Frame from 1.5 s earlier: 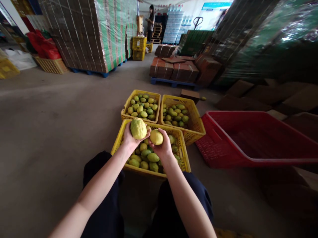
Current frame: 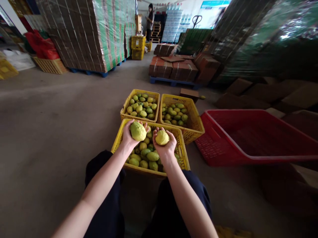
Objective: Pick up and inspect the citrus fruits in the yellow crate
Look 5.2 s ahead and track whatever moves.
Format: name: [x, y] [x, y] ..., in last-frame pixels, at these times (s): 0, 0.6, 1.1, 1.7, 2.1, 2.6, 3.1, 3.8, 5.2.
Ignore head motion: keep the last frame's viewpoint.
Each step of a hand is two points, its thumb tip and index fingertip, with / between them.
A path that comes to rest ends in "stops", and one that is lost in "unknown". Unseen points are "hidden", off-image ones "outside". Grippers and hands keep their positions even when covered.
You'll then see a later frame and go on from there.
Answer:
large bumpy green lemon: [138, 131] [140, 135] [137, 134] [140, 135] [141, 135] [140, 137] [138, 138] [141, 141] [144, 138]
small yellow lemon: [162, 138] [157, 139] [155, 139] [156, 138] [157, 138] [155, 139] [161, 141] [165, 142] [161, 136]
left hand: [134, 120]/[136, 121] [135, 126]/[136, 126] [132, 125]/[132, 126] [139, 126]/[140, 126] [142, 127]/[143, 126] [142, 128]/[144, 127] [144, 127]/[143, 128] [146, 128]/[148, 130] [143, 128]/[149, 125]
right hand: [164, 131]/[163, 128] [158, 133]/[156, 132] [158, 131]/[157, 135] [155, 131]/[153, 131] [155, 130]/[154, 131] [154, 130]/[152, 131] [159, 129]/[157, 130] [164, 131]/[160, 132] [163, 128]/[161, 128]

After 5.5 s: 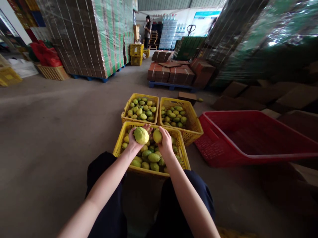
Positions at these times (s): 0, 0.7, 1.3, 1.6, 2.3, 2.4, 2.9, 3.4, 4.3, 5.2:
large bumpy green lemon: [141, 136] [144, 142] [154, 138] [155, 139] [156, 141] [155, 142] [155, 142] [156, 140] [157, 137] [157, 137]
small yellow lemon: [158, 136] [145, 132] [135, 129] [143, 137] [144, 138] [144, 139] [143, 139] [143, 135] [142, 129] [142, 131]
right hand: [158, 127]/[158, 128] [141, 137]/[142, 133] [151, 133]/[154, 131] [163, 131]/[158, 132] [162, 138]/[154, 134] [162, 140]/[153, 136] [161, 139]/[152, 137] [164, 129]/[156, 133] [160, 128]/[158, 131] [161, 132]/[158, 131]

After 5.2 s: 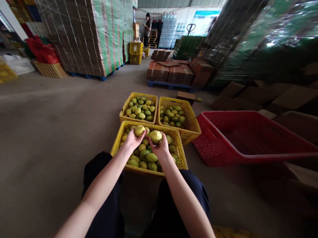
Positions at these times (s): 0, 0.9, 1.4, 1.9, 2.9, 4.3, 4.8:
right hand: [159, 132]/[156, 131] [158, 131]/[155, 131] [158, 132]/[154, 131] [158, 132]/[154, 131] [159, 133]/[154, 131] [164, 132]/[160, 133] [166, 129]/[164, 135]

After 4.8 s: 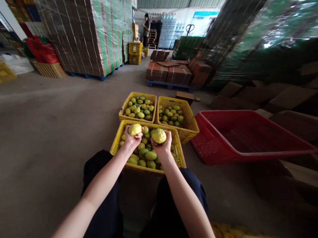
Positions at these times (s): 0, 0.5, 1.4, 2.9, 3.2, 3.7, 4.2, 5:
large bumpy green lemon: [158, 136] [160, 137] [160, 135] [158, 129] [156, 130] [154, 131] [155, 135] [151, 138]
small yellow lemon: [135, 130] [135, 129] [139, 131] [143, 127] [144, 129] [144, 126] [145, 130] [141, 135]
left hand: [131, 124]/[139, 124] [130, 125]/[139, 124] [139, 123]/[140, 127] [148, 136]/[142, 122] [149, 136]/[145, 124] [145, 131]/[141, 122] [141, 126]/[142, 128] [142, 127]/[143, 128]
right hand: [165, 127]/[162, 133] [166, 130]/[163, 133] [166, 129]/[164, 131] [151, 132]/[161, 124] [150, 133]/[158, 124] [152, 133]/[159, 126] [158, 131]/[156, 132] [151, 133]/[149, 133]

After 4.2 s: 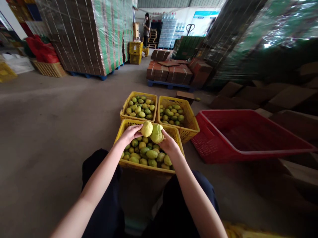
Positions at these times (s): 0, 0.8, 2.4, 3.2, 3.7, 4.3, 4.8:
large bumpy green lemon: [157, 134] [152, 137] [160, 143] [156, 155] [176, 104] hidden hidden
small yellow lemon: [147, 129] [143, 134] hidden hidden hidden hidden hidden
right hand: [160, 130]/[158, 131] [152, 132]/[150, 132] [164, 136]/[158, 140] [155, 148]/[154, 150] [188, 108]/[184, 109] [168, 127]/[169, 126] [178, 126]/[179, 125]

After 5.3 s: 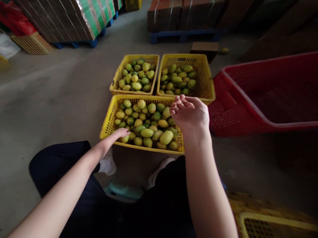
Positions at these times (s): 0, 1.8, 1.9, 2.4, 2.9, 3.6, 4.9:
elongated yellow-green lemon: hidden [150, 107] [151, 105] [154, 111] [143, 109] [137, 115] [142, 112]
plump yellow lemon: hidden [131, 133] [128, 128] [122, 113] [126, 109] [122, 116] [127, 111]
left hand: [130, 133]/[128, 136] [136, 135]/[134, 129] [129, 134]/[129, 125] [118, 101]/[128, 109] [114, 93]/[125, 100] [116, 102]/[125, 111] [121, 95]/[125, 102]
right hand: [184, 97]/[184, 97] [149, 102]/[151, 100] [150, 102]/[152, 98] [149, 106]/[153, 107] [135, 106]/[142, 100] [145, 105]/[133, 109] [144, 98]/[141, 104]

